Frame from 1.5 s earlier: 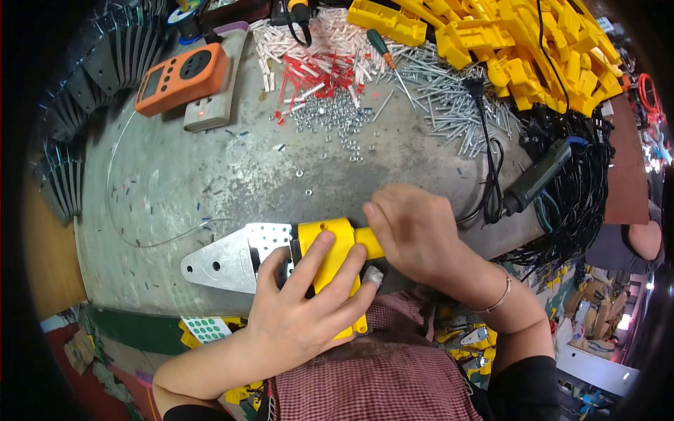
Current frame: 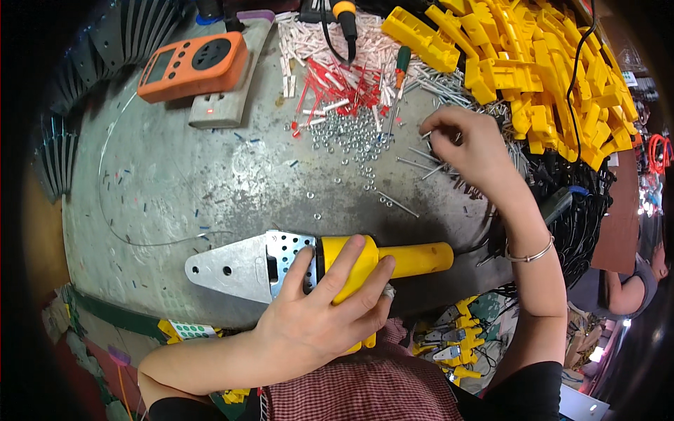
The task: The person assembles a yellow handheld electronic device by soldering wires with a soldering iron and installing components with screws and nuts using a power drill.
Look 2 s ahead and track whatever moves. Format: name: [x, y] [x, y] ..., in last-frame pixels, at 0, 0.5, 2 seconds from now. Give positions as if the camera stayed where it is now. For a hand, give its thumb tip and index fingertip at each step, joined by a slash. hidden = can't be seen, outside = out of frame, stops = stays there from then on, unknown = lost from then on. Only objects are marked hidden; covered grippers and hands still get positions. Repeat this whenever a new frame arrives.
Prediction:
yellow handheld device with metal plate: [326, 263] [327, 262] [345, 256]
left hand: [359, 325]/[375, 304] [367, 327]/[380, 309] [351, 308]/[379, 274]
right hand: [440, 137]/[433, 128] [394, 245]/[385, 234] [440, 247]/[427, 246]

